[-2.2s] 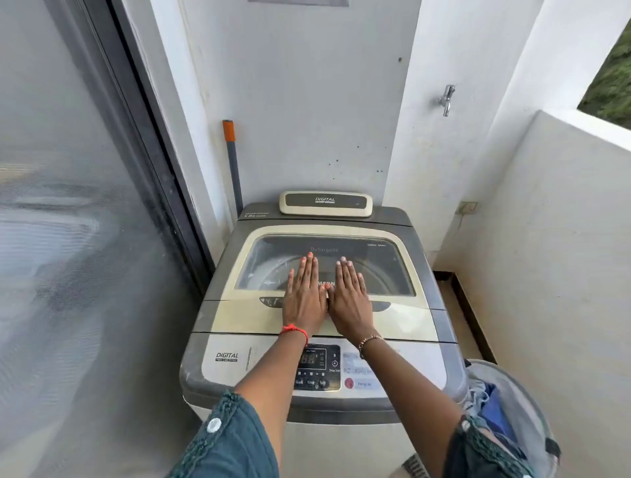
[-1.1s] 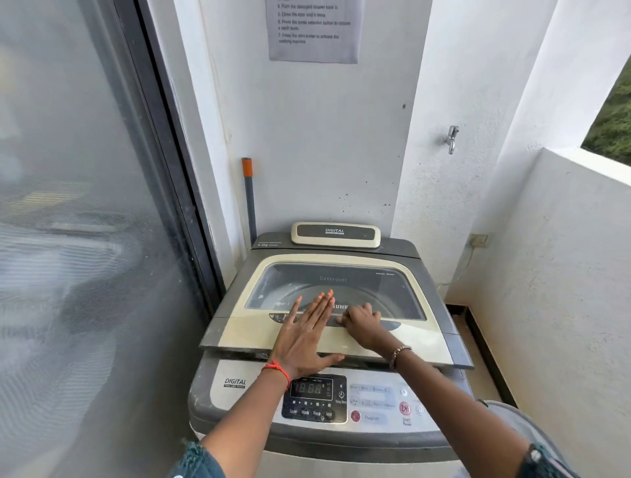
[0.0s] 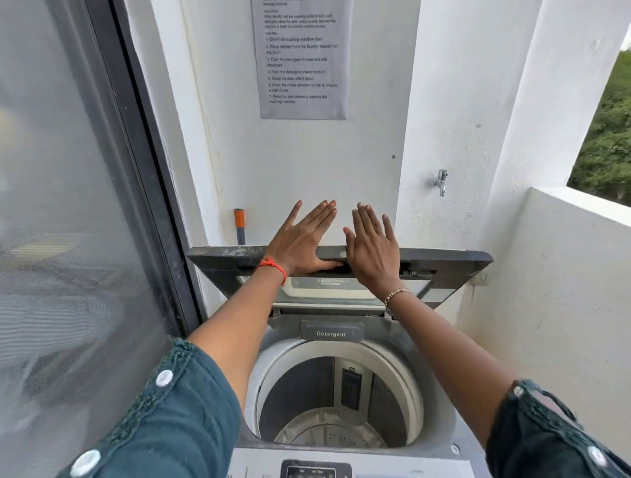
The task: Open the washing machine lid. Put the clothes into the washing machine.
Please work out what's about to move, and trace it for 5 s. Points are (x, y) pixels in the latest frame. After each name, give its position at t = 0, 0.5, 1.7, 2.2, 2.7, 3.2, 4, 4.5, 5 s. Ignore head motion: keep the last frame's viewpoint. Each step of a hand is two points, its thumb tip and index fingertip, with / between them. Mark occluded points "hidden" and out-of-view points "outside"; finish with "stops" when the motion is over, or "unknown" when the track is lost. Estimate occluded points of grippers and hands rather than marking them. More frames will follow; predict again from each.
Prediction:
washing machine lid with window: (337, 279) (335, 254) (332, 252) (339, 253) stops
left hand: (341, 259)/(332, 208) (339, 218)/(318, 172) (337, 227)/(315, 186) (378, 282)/(362, 235) (554, 406)/(540, 342) outside/(596, 467) outside outside outside
right hand: (348, 229)/(358, 211) (348, 197)/(353, 183) (338, 228)/(353, 189) (404, 270)/(417, 235) (589, 416)/(618, 377) outside outside outside outside

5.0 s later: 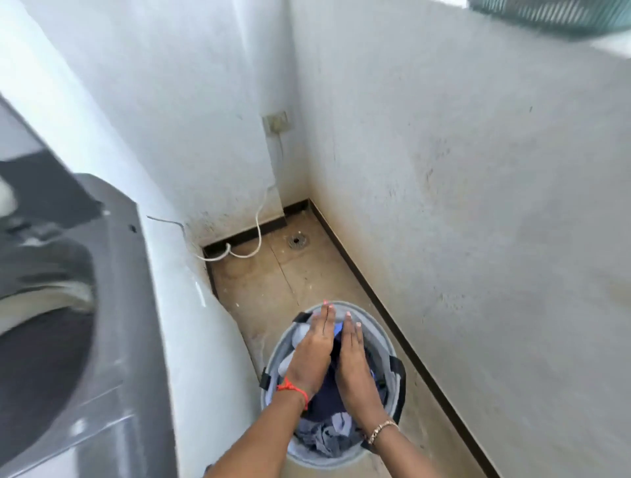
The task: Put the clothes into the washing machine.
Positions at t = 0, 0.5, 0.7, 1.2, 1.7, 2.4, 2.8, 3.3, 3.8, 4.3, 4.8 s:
navy and light blue clothes: (330, 379) (16, 386) hidden outside outside hidden hidden hidden hidden hidden hidden
large grey cloth: (323, 434) (323, 434) (323, 434) (323, 434) (323, 434) (323, 434) (323, 434) (332, 377) (331, 380) (333, 378) (328, 371)
left hand: (326, 344)/(341, 332) outside unknown
right hand: (344, 353)/(350, 315) (100, 271)/(29, 145) unknown

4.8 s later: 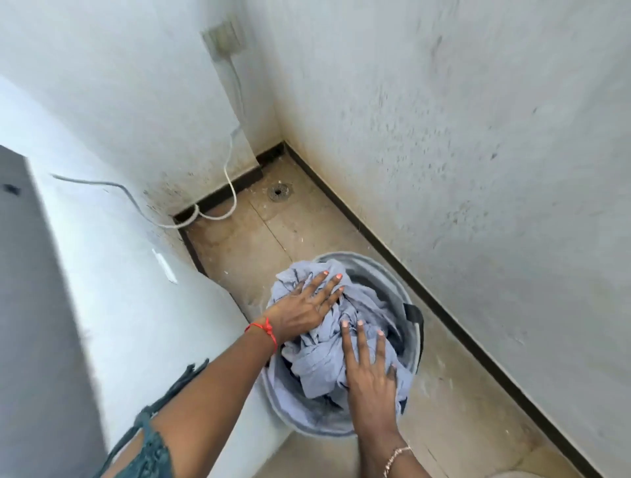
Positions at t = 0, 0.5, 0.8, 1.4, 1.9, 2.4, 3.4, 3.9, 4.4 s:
large grey cloth: (333, 330) hidden hidden outside outside outside outside outside outside

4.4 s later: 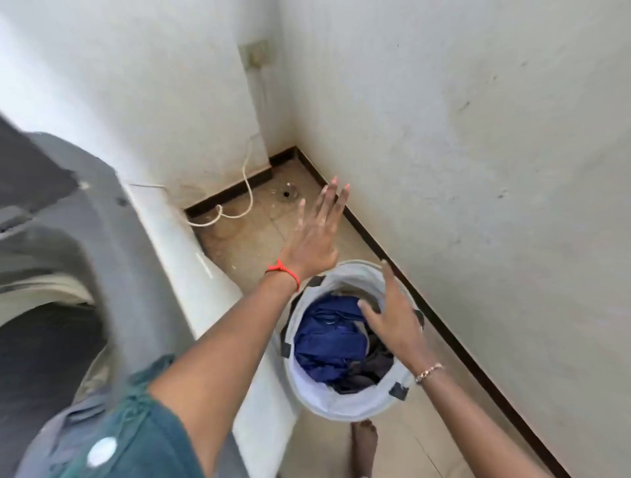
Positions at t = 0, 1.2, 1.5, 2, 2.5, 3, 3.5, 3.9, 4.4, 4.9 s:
royal blue satin garment: (330, 337) (335, 335) (333, 337) (334, 335) (333, 337) (334, 338) (352, 329) (342, 342) hidden outside
left hand: (333, 248)/(343, 183) (325, 356)/(329, 313) (313, 348)/(327, 320) (312, 347)/(325, 322) (325, 352)/(322, 308) (319, 342)/(325, 318) (335, 341)/(340, 319) (316, 352)/(319, 287) unknown
right hand: (359, 300)/(385, 259) (345, 348)/(342, 316) (350, 345)/(334, 324) (352, 346)/(338, 324) (347, 346)/(342, 306) (349, 335)/(341, 315) (372, 345)/(365, 315) (390, 361)/(359, 295) unknown

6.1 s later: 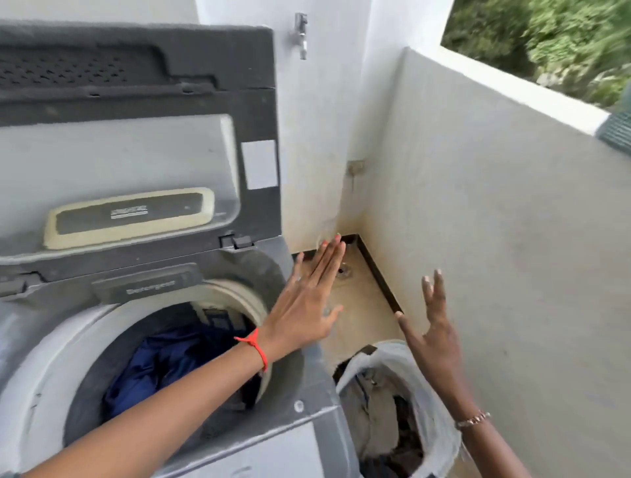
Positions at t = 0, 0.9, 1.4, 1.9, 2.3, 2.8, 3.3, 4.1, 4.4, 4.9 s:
beige trousers: (373, 414) (373, 414) (375, 418) (369, 417) (369, 414) (393, 394) (415, 314) (161, 372) (183, 391) (183, 391)
left hand: (344, 304)/(340, 239) (368, 397)/(383, 382) unknown
right hand: (398, 313)/(439, 268) (387, 423)/(413, 403) (376, 429)/(397, 397) (390, 431)/(389, 397) (391, 439)/(384, 399) (418, 422)/(421, 379) (456, 359)/(467, 302) (189, 334)/(146, 297) (197, 333)/(190, 279) (442, 364)/(454, 342)

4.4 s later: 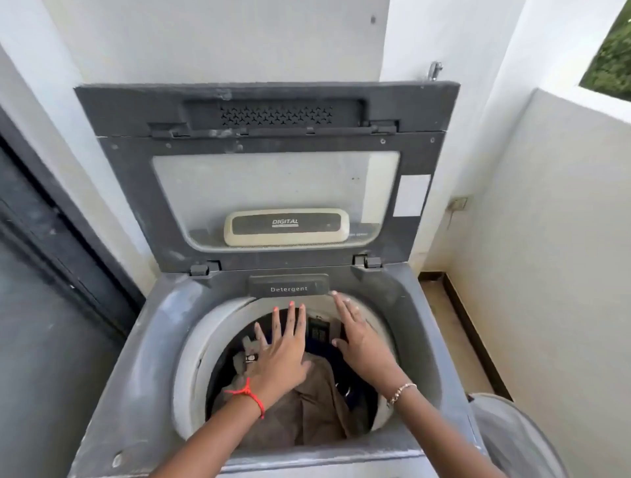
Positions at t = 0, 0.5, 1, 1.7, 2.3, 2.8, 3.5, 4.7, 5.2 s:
dark brown satin garment: outside outside outside outside outside outside outside (292, 370) (285, 407)
left hand: (309, 353)/(299, 300) (570, 384)/(582, 351) outside/(497, 458) outside/(484, 477) outside outside outside/(565, 462) (232, 404)/(259, 337) (288, 384)/(287, 324)
right hand: (334, 338)/(336, 288) (592, 439)/(609, 417) outside outside outside outside outside (331, 353)/(298, 297) (320, 368)/(321, 322)

